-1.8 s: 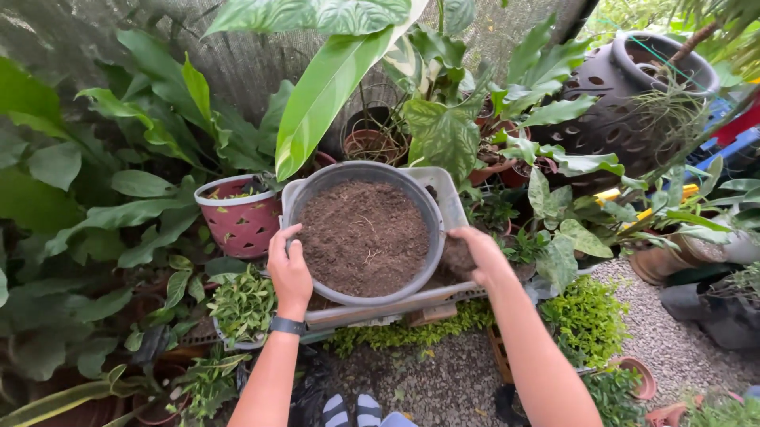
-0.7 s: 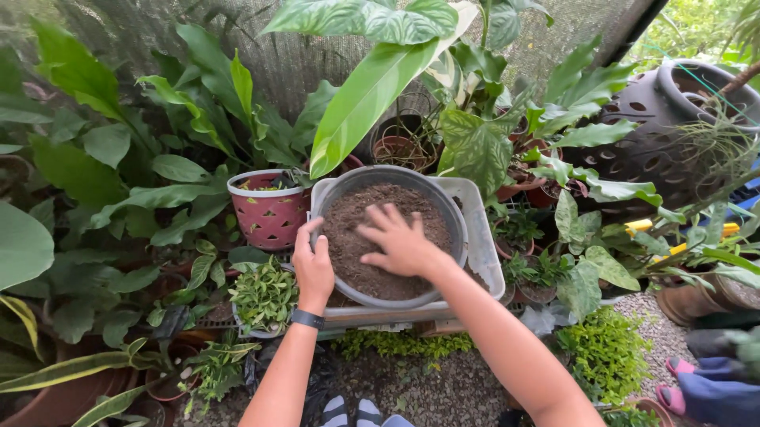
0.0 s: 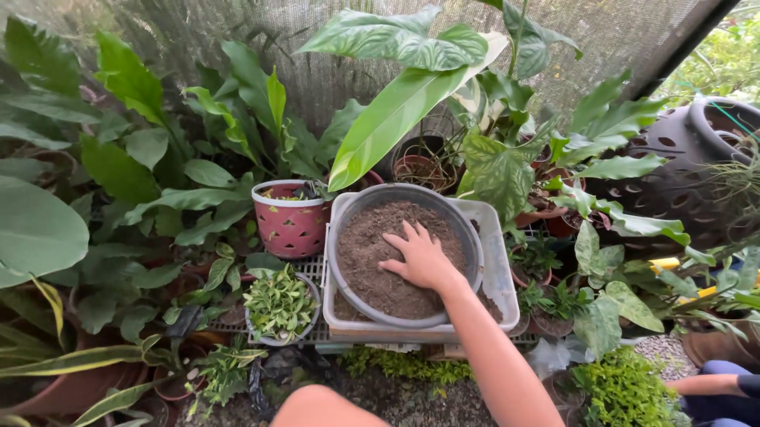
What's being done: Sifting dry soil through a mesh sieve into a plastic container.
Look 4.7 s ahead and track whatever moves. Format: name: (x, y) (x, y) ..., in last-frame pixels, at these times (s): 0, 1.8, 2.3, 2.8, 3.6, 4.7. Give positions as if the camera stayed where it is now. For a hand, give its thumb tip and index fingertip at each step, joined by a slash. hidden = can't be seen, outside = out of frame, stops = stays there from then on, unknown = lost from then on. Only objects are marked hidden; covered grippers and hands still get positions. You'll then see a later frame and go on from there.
round gray plastic sieve with soil: (404, 255) (404, 255) (404, 255) (404, 255) (384, 252) (323, 283)
right hand: (382, 267)/(385, 236) (380, 270)/(383, 237) (478, 215)/(472, 205) (482, 257)/(474, 257) (458, 280)/(456, 267) (392, 324)/(388, 300)

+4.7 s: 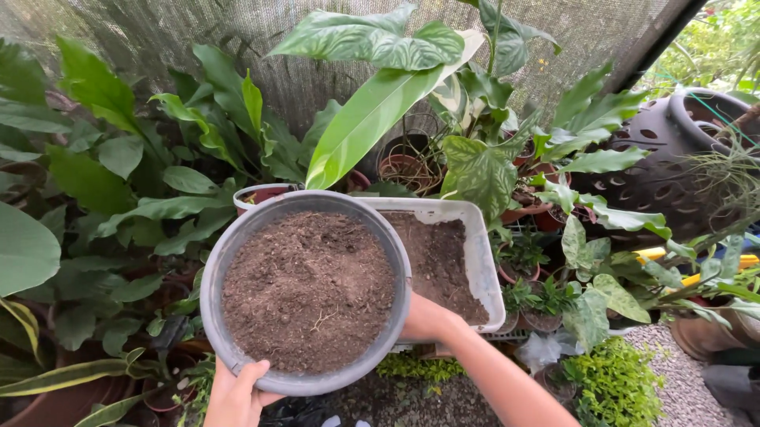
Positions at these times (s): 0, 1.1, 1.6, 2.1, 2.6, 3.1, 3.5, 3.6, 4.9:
round gray plastic sieve with soil: (306, 292) (306, 295) (303, 298) (299, 294) (298, 300) (299, 295) (302, 295) (304, 296) (362, 277)
left hand: (262, 358)/(239, 328) (259, 367)/(237, 331) (254, 371)/(235, 339) (251, 368)/(231, 335) (249, 372)/(232, 338) (250, 373)/(234, 338) (256, 368)/(236, 335) (257, 368)/(237, 334) (305, 334)/(289, 306)
right hand: (378, 330)/(374, 305) (382, 248)/(371, 223) (386, 248)/(377, 229) (400, 263)/(401, 250) (368, 302)/(355, 276) (419, 271)/(426, 242) (365, 297)/(356, 284) (363, 303)/(354, 289) (447, 290)/(439, 277)

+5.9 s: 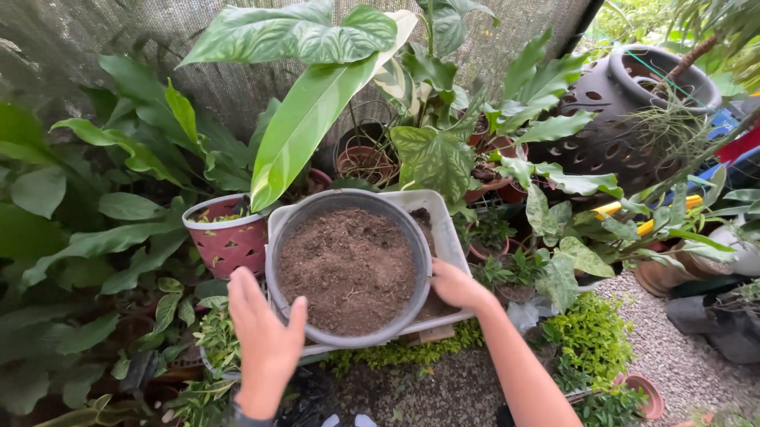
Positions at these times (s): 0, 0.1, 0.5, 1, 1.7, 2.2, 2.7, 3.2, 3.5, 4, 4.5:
left hand: (307, 303)/(255, 270) (403, 329)/(384, 278) unknown
right hand: (427, 279)/(414, 266) (417, 289)/(419, 250) (404, 290)/(405, 265) (403, 301)/(401, 272) (401, 299)/(397, 286) (413, 263)/(410, 261) (440, 252)/(442, 248) (386, 221)/(385, 213) (337, 282)/(330, 249) (342, 238)/(345, 229) (350, 232)/(343, 216)

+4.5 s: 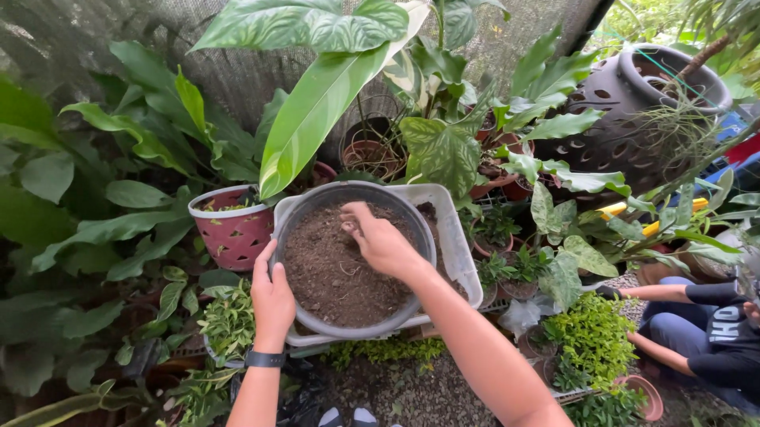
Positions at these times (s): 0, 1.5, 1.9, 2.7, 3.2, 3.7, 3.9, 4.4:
right hand: (352, 228)/(345, 211) (419, 218)/(416, 207) (406, 232)/(401, 219) (408, 307)/(400, 288) (415, 270)/(414, 263) (442, 246)/(437, 243) (441, 227)/(441, 225) (344, 239)/(346, 225)

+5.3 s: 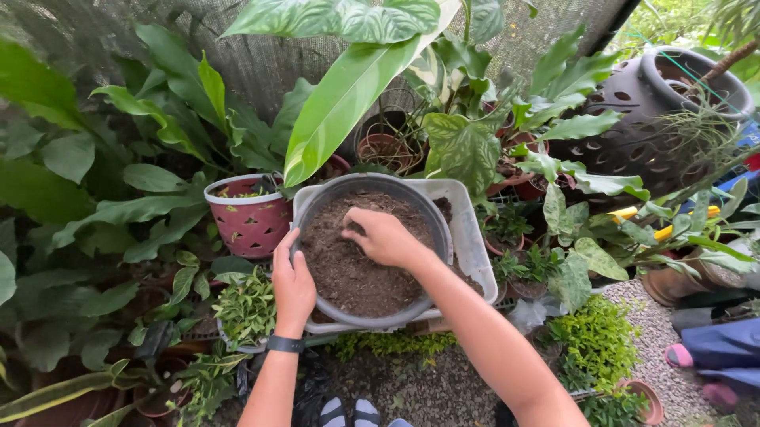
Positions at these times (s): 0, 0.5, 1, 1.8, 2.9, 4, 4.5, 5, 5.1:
right hand: (345, 237)/(347, 226) (365, 219)/(369, 202) (383, 224)/(363, 218) (325, 280)/(317, 235) (356, 267)/(344, 231) (422, 282)/(413, 272) (420, 304)/(409, 286) (425, 283)/(418, 270) (429, 269)/(427, 263)

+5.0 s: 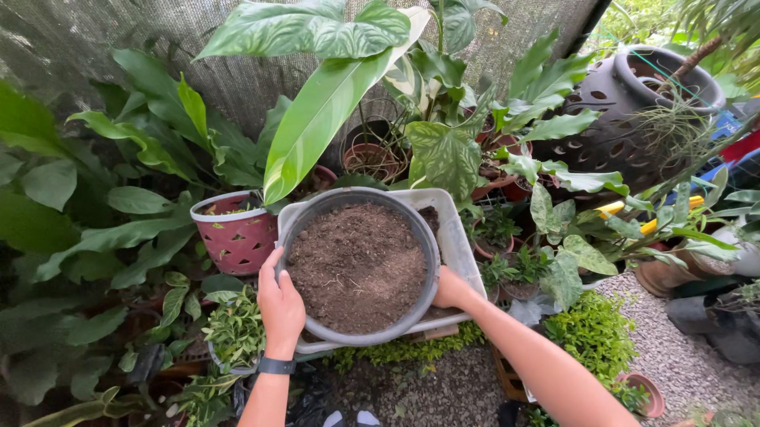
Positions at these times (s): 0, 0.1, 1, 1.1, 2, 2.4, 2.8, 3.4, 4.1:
right hand: (415, 293)/(409, 279) (419, 278)/(417, 273) (420, 208)/(416, 206) (398, 213)/(396, 205) (368, 289)/(366, 258) (307, 262)/(318, 229) (330, 244)/(328, 229) (339, 319)/(321, 286) (298, 278)/(294, 236)

